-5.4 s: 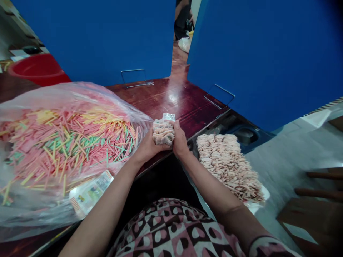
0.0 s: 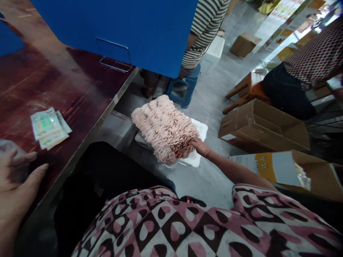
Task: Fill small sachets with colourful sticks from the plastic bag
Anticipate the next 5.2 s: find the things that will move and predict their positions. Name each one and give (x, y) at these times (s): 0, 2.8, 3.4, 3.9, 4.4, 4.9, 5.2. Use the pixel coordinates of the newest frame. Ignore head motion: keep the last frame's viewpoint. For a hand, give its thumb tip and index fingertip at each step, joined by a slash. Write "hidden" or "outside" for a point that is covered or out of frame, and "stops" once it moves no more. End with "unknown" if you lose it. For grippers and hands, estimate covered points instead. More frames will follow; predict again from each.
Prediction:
thick bundle of filled sachets: (184, 147) (174, 152) hidden hidden hidden hidden hidden
small stack of printed sachets: (50, 128) (50, 128) (52, 131) (39, 129) (52, 131) (68, 132) (135, 154)
right hand: (196, 146)/(189, 144) (166, 150)/(164, 147) (41, 131)/(55, 123) (18, 139)/(29, 131) (39, 145)/(38, 133) (63, 148)/(61, 132) (125, 166)/(127, 158)

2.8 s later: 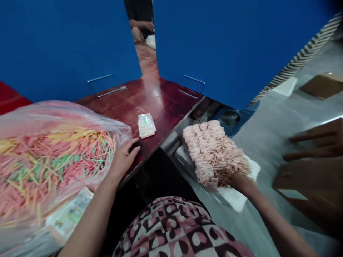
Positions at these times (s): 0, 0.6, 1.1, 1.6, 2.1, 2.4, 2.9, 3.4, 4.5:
small stack of printed sachets: (146, 125) (145, 125) (144, 122) (149, 125) (164, 129) (195, 161) (220, 188) (218, 180) hidden
left hand: (139, 146)/(139, 140) (143, 133)/(144, 129) (142, 130)/(133, 119) (145, 134)/(144, 122) unknown
right hand: (215, 170)/(212, 167) (142, 123)/(147, 120) (138, 124)/(140, 122) (144, 131)/(143, 124) (160, 137)/(160, 128) (190, 168)/(188, 162) (226, 194)/(216, 189) (223, 184)/(216, 184) unknown

